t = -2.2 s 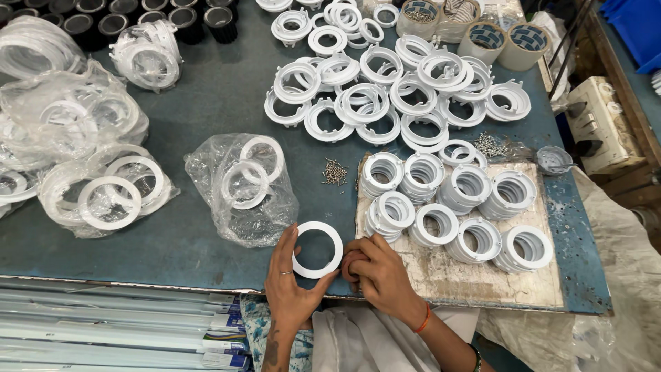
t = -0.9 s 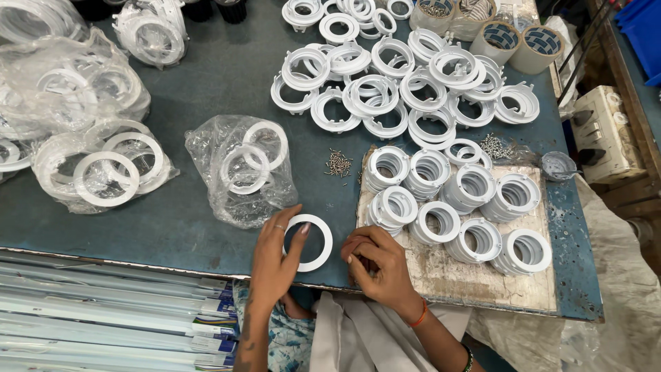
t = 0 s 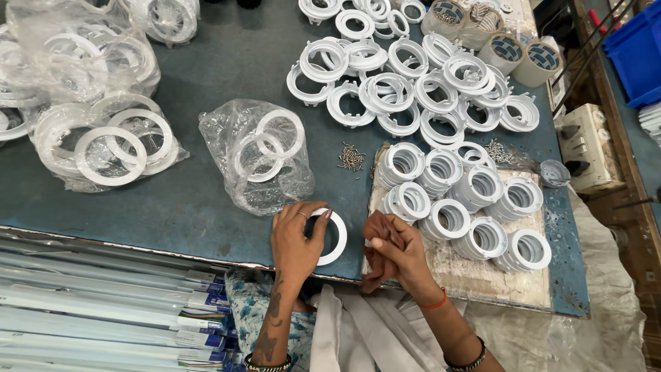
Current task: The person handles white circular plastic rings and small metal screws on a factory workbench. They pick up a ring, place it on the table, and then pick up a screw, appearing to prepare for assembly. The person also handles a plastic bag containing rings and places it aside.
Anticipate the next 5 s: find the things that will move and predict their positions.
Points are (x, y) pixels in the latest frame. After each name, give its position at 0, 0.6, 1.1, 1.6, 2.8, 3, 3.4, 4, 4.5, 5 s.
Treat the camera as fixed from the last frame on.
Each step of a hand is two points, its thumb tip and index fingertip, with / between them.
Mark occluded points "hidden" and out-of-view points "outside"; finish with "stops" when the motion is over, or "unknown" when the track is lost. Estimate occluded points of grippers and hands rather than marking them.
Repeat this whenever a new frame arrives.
brown cloth: (377, 248) (372, 272) (393, 271) (377, 263) (350, 238) (350, 244) (349, 234) (349, 261) (350, 255) (350, 249)
right hand: (377, 241)/(373, 225) (376, 272)/(378, 266) (413, 223)/(403, 237) (368, 229)/(366, 231) (360, 243)/(346, 230) (356, 247)/(344, 234) (356, 239)/(344, 227) (355, 259)/(345, 250) (355, 252)/(347, 245) (352, 251)/(346, 239)

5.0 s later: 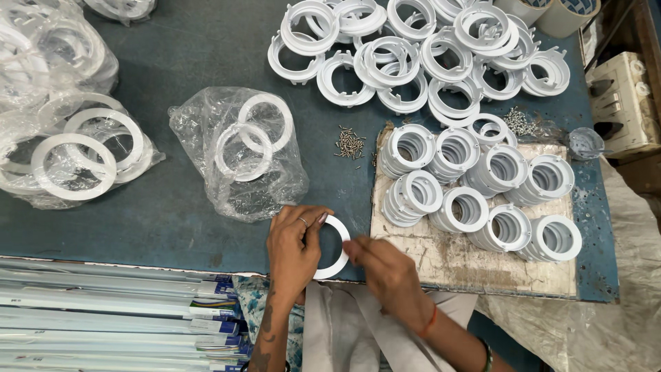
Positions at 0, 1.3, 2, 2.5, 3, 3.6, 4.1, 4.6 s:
white plastic ring: (321, 246) (322, 247) (323, 248) (320, 246) (320, 244) (319, 243) (317, 231) (317, 235)
brown cloth: (352, 252) (354, 251) (355, 263) (350, 270) (379, 273) (380, 274) (381, 276) (385, 278)
left hand: (321, 218)/(329, 212) (320, 217)/(329, 211) (320, 218)/(329, 211) (320, 216)/(327, 211) (313, 219)/(322, 208) (314, 216)/(320, 206) (294, 215)/(299, 196) (278, 221)/(285, 202)
right hand: (355, 254)/(347, 242) (353, 254)/(349, 244) (359, 263)/(350, 251) (352, 271)/(345, 261) (373, 258)/(369, 261) (373, 258)/(365, 254) (373, 260)/(367, 259) (375, 264)/(374, 271)

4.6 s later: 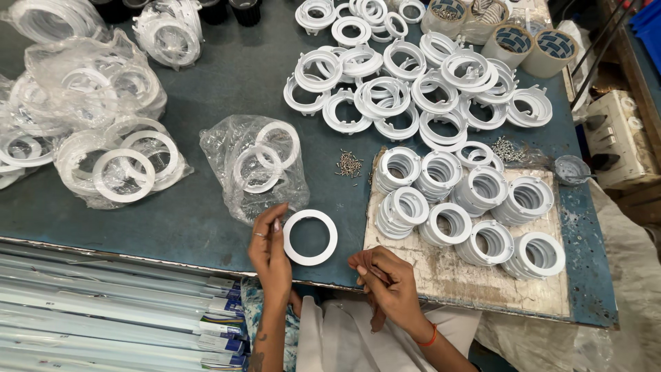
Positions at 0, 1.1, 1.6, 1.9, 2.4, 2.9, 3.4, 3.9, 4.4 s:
white plastic ring: (310, 237) (296, 172) (282, 156) (281, 157) (281, 158) (282, 157) (296, 162) (305, 156) (323, 170)
brown cloth: (370, 281) (365, 280) (364, 279) (364, 279) (363, 279) (361, 276) (357, 270) (353, 267) (350, 272)
left hand: (278, 222)/(284, 207) (286, 191)/(285, 179) (273, 174)/(278, 165) (267, 174)/(277, 166) (263, 174)/(277, 167) (262, 174)/(277, 167) (291, 183)/(293, 174) (307, 184)/(302, 172) (304, 191)/(304, 174)
right hand: (361, 267)/(361, 274) (359, 274)/(369, 277) (362, 275)/(370, 278) (361, 275)/(367, 278) (361, 275)/(367, 277) (361, 276)/(368, 277) (354, 271)/(361, 274) (356, 274)/(362, 280) (354, 278)/(359, 281)

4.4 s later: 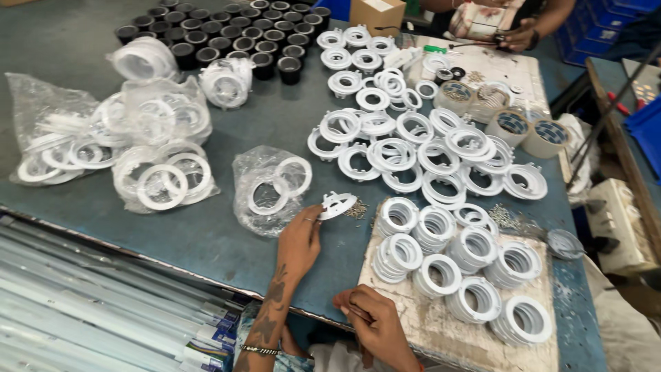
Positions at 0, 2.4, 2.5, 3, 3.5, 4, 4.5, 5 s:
white plastic ring: (336, 206) (388, 142) (387, 143) (385, 143) (385, 117) (386, 136) stops
brown cloth: (346, 303) hidden hidden hidden hidden hidden (324, 306) (337, 314)
left hand: (317, 223)/(320, 208) (382, 157)/(385, 145) (381, 161)/(384, 145) (379, 159)/(381, 147) (368, 116)/(368, 112) (371, 133)/(370, 135) (336, 146)/(337, 138) (276, 216)/(277, 205)
right hand: (349, 309)/(353, 312) (307, 297)/(301, 297) (306, 296)/(299, 294) (306, 297)/(294, 292) (307, 298)/(301, 295) (302, 300)/(303, 297) (300, 307)/(295, 300) (299, 309)/(302, 312)

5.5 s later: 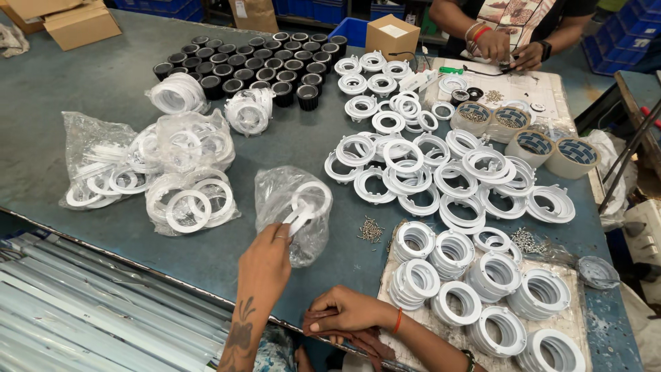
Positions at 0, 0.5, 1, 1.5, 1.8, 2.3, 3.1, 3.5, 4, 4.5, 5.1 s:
white plastic ring: (299, 219) (321, 248) (323, 255) (322, 258) (315, 263) (313, 265) (388, 161) (402, 153) stops
white plastic ring: (312, 199) (312, 199) (312, 199) (312, 199) (312, 199) (312, 199) (312, 199) (312, 199) (312, 199) (322, 191) (331, 270)
brown cloth: (353, 338) (359, 308) (351, 295) (351, 300) (352, 307) (355, 312) (364, 315) (369, 306) (369, 309) stops
clear plastic bag: (292, 214) (292, 214) (292, 214) (292, 214) (292, 214) (292, 214) (292, 214) (292, 214) (292, 214) (308, 195) (309, 281)
left hand: (286, 243)/(286, 229) (298, 261)/(309, 254) (300, 269)/(309, 260) (294, 268)/(308, 262) (286, 258)/(300, 274) (270, 266)/(299, 274) (389, 188)/(391, 177) (408, 167)/(408, 162) (409, 175)/(407, 167) (321, 205)/(320, 201) (313, 299)/(325, 281)
right hand: (312, 330)/(315, 331) (341, 258)/(332, 263) (345, 248)/(332, 259) (340, 253)/(331, 260) (331, 266)/(325, 272) (330, 265)/(324, 272) (322, 278)/(325, 282) (326, 281)/(323, 273) (322, 279)/(330, 276) (322, 275)/(327, 279) (340, 254)/(334, 255)

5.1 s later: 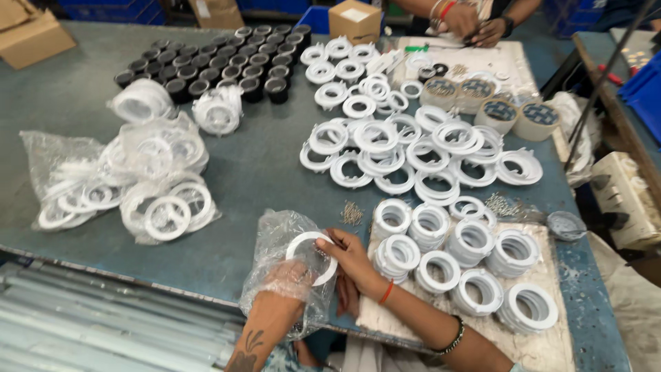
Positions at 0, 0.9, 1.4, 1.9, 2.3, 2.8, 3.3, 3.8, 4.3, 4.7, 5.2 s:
white plastic ring: (311, 258) (284, 283) (270, 272) (239, 269) (279, 270) (271, 276) (274, 275) (279, 273) (290, 286) stops
brown cloth: (347, 293) (329, 298) stops
clear plastic bag: (289, 271) (283, 281) (274, 268) (260, 261) (276, 254) (273, 252) (279, 263) (294, 247) (288, 252) stops
left hand: (298, 288)/(307, 270) (286, 332)/(288, 300) (278, 309)/(278, 284) (249, 296)/(233, 281) (279, 296)/(276, 279) (279, 302)/(274, 290) (275, 295)/(267, 288) (283, 299)/(278, 290) (300, 315)/(295, 304) (294, 310)/(287, 298) (299, 310)/(293, 297)
right hand: (318, 241)/(314, 243) (323, 244)/(322, 248) (316, 264)/(323, 268) (316, 257)/(321, 260) (307, 281)/(310, 283) (311, 261)/(329, 260) (302, 289)/(314, 293) (315, 258)/(318, 268) (317, 258)/(318, 275) (318, 264)/(314, 279) (307, 276)/(312, 294)

